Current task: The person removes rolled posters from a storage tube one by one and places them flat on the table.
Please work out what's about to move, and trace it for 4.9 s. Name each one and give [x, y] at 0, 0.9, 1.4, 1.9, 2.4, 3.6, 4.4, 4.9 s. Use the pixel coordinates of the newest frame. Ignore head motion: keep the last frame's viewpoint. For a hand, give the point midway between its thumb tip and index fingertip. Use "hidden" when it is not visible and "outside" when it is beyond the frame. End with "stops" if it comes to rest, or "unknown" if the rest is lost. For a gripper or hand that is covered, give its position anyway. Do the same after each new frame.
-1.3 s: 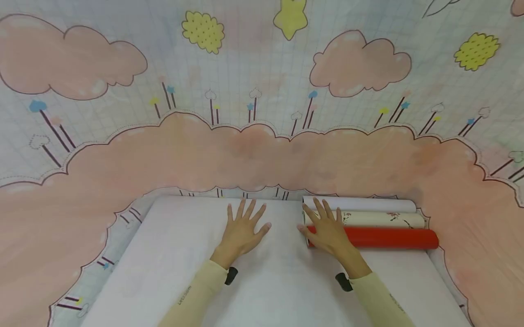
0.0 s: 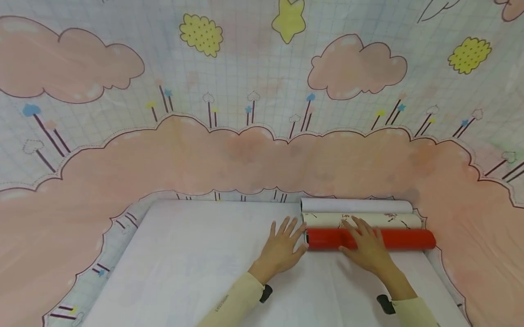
red storage tube: [370, 239] [370, 239] [369, 239] [369, 239] [370, 240] [360, 246] [333, 249] [320, 252]
left hand: [300, 233] [315, 238] [325, 239] [322, 242] [321, 240] [303, 244] [272, 254] [259, 259]
right hand: [336, 234] [355, 242] [361, 242] [362, 243] [363, 241] [352, 246] [325, 250] [312, 253]

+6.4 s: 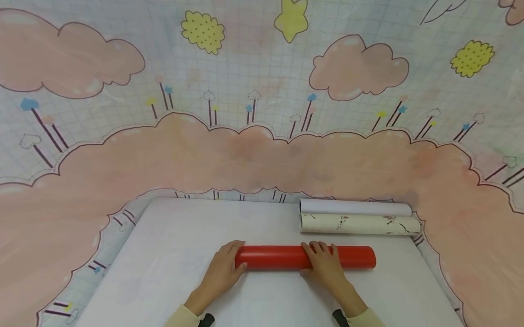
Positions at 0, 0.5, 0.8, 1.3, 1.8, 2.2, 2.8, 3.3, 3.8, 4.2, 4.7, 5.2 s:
red storage tube: [305, 257] [305, 257] [305, 258] [306, 257] [306, 257] [306, 257] [309, 259] [308, 259] [309, 260] [313, 260] [318, 259] [325, 261]
left hand: [239, 253] [227, 255] [230, 256] [233, 257] [232, 253] [233, 254] [233, 252] [233, 251] [227, 251] [223, 252] [216, 249] [210, 248]
right hand: [295, 258] [278, 258] stops

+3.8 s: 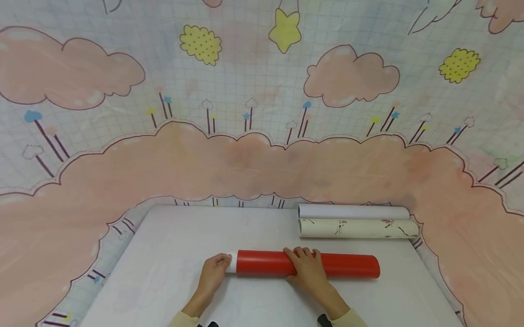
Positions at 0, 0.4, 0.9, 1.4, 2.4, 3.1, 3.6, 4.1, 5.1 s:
red storage tube: [308, 264] [312, 264] [318, 264] [324, 265] [329, 267] [334, 265] [338, 264] [346, 265] [366, 258]
poster with two photos and white back: [232, 263] [232, 261] [232, 260] [234, 261] [232, 262] [231, 262] [231, 261] [230, 261] [203, 246]
left hand: [226, 257] [223, 257] [215, 255] [210, 254] [201, 256] [195, 255] [190, 255] [181, 255] [144, 258]
right hand: [279, 264] [282, 264] [288, 264] [295, 264] [300, 266] [305, 266] [308, 265] [315, 265] [338, 255]

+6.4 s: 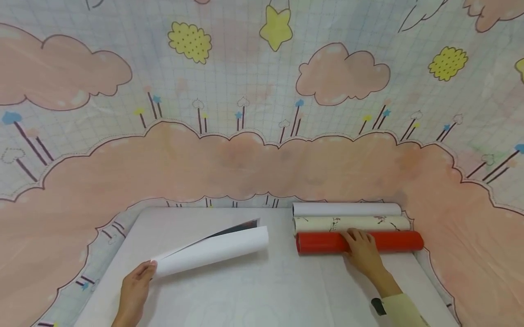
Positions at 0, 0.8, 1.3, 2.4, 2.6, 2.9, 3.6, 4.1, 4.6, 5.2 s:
poster with two photos and white back: [211, 249] [244, 259] [257, 273] [260, 275] [261, 274] [262, 278] [258, 273] [259, 270] [258, 267] [256, 266]
left hand: [149, 258] [184, 256] [197, 255] [204, 245] [206, 247] [207, 246] [203, 241] [206, 252] [225, 262] [220, 266]
right hand: [337, 243] [313, 240] [292, 255] [280, 263] [281, 266] [281, 264] [284, 265] [286, 265] [281, 270] [280, 265]

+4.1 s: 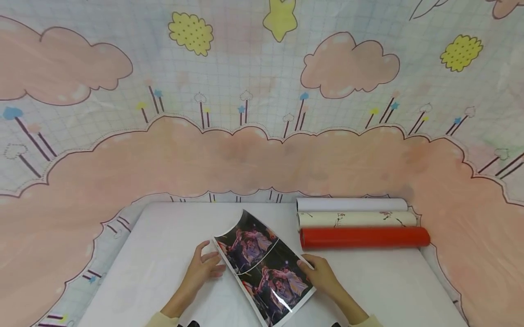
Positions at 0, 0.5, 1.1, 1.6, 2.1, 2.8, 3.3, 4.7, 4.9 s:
poster with two photos and white back: [263, 266] [262, 263] [259, 262] [256, 258] stops
left hand: [209, 248] [229, 258] [224, 262] [218, 255] [218, 256] [220, 262] [223, 270] [220, 254] [219, 256]
right hand: [290, 261] [285, 267] [284, 261] [285, 262] [281, 270] [278, 278] [278, 278] [276, 255] [277, 256]

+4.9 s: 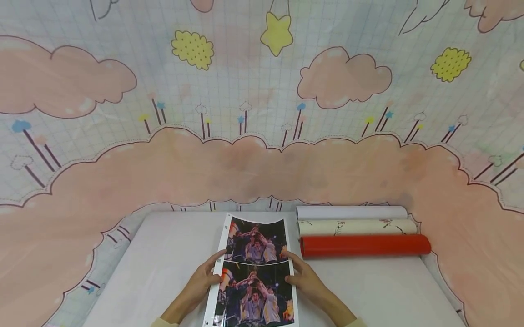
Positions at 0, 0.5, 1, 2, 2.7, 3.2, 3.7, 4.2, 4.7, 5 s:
poster with two photos and white back: [255, 266] [255, 260] [254, 262] [239, 260] [214, 256] [192, 254] [179, 252] [175, 253] stops
left hand: [219, 264] [218, 262] [217, 261] [196, 275] [169, 268] [143, 268] [132, 266] [126, 267] [138, 256] [160, 247]
right hand: [277, 264] [279, 260] [278, 259] [264, 261] [243, 272] [218, 274] [205, 269] [203, 265] [223, 269] [245, 265]

